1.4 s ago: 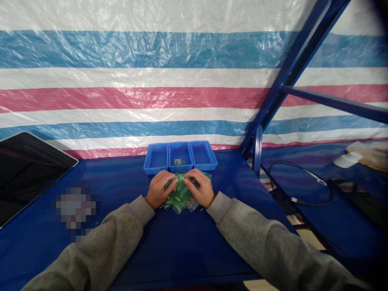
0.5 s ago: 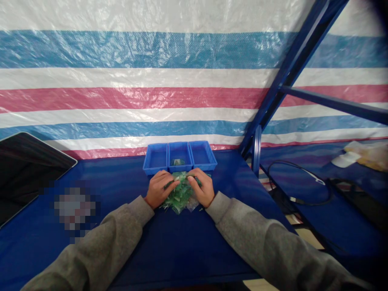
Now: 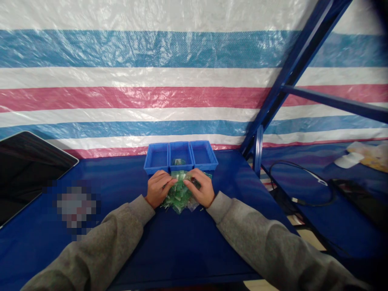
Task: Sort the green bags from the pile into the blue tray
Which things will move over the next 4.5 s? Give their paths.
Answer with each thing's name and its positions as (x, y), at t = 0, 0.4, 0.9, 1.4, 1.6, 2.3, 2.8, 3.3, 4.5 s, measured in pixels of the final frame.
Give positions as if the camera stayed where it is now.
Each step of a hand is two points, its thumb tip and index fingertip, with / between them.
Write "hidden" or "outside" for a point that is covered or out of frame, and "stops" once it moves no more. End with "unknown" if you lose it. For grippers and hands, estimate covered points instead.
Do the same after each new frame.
left hand: (175, 181)/(173, 185) (178, 184)/(177, 181) (173, 182)/(177, 173) (174, 181)/(178, 177) (173, 180)/(175, 176) (177, 184)/(177, 178) (177, 183)/(177, 181) (174, 179)/(174, 179) (176, 181)/(177, 170)

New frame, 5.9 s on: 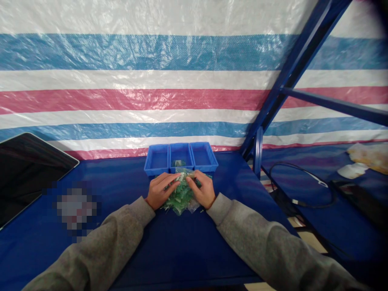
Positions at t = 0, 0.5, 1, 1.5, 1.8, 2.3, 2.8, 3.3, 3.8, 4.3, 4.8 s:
small green plastic bag: (182, 175) (182, 172) (183, 170) (183, 169) (184, 170) (183, 167) (180, 163) stops
left hand: (178, 184)/(181, 176) (173, 180)/(175, 177) (173, 177)/(175, 170) (176, 179)/(177, 172) (177, 179)/(177, 175) (177, 181)/(179, 175) (175, 177)/(176, 166) (174, 177)/(177, 173) (174, 177)/(177, 174) stops
right hand: (189, 179)/(190, 184) (188, 180)/(185, 180) (192, 173)/(190, 170) (194, 171)/(194, 167) (194, 171)/(196, 170) (192, 172)/(191, 165) (191, 175)/(191, 161) (191, 176)/(187, 173) (187, 186)/(183, 179) (187, 186)/(184, 179) (186, 184)/(185, 182)

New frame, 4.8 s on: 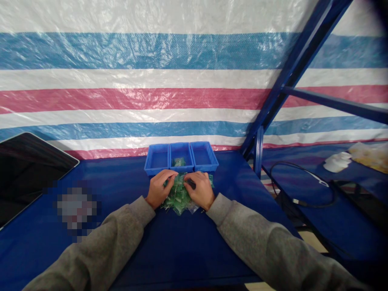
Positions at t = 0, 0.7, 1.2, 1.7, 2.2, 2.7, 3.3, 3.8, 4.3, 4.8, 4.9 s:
right hand: (186, 184)/(185, 182) (191, 179)/(189, 179) (191, 178)/(189, 178) (188, 179)/(186, 179) (192, 178)/(188, 172) (189, 179)/(185, 175) (187, 180)/(185, 177) (187, 182)/(185, 182) (186, 182)/(186, 184) (187, 181)/(183, 180) (188, 181)/(184, 181)

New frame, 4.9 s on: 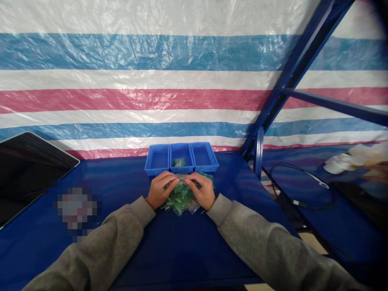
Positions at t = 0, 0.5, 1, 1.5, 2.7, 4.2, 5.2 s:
right hand: (188, 181)/(185, 181) (188, 182)/(188, 186) (189, 182)/(188, 185) (187, 183)/(185, 185) (186, 183)/(185, 186) (189, 181)/(188, 174) (187, 185)/(182, 180)

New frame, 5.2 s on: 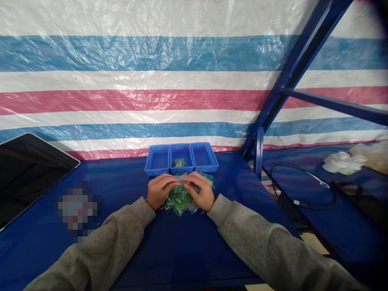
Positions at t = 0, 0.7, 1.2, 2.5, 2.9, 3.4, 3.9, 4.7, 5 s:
left hand: (177, 184)/(177, 183) (177, 184)/(177, 183) (178, 185)/(178, 183) (177, 184)/(179, 184) (179, 185)/(180, 183) (176, 182)/(176, 176) stops
right hand: (187, 186)/(182, 181) (186, 185)/(184, 184) (188, 182)/(186, 184) (186, 184)/(183, 183) (188, 183)/(185, 183) (189, 181)/(188, 175) (189, 181)/(189, 172) (188, 181)/(189, 171) (188, 181)/(186, 182)

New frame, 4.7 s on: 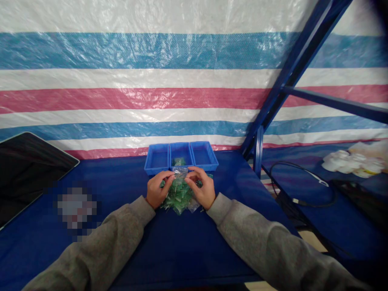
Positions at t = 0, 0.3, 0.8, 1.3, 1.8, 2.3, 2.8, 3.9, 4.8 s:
left hand: (173, 179)/(174, 175) (172, 179)/(173, 176) (173, 179)/(175, 176) (174, 181)/(181, 176) (173, 182)/(179, 177) (180, 186)/(181, 174) (176, 182)/(179, 179) stops
right hand: (187, 180)/(189, 170) (187, 180)/(185, 180) (188, 180)/(186, 183) (187, 181)/(185, 181) (187, 180)/(185, 180) (189, 179)/(191, 169) (190, 180)/(183, 176) (184, 183)/(181, 181) (188, 180)/(185, 180)

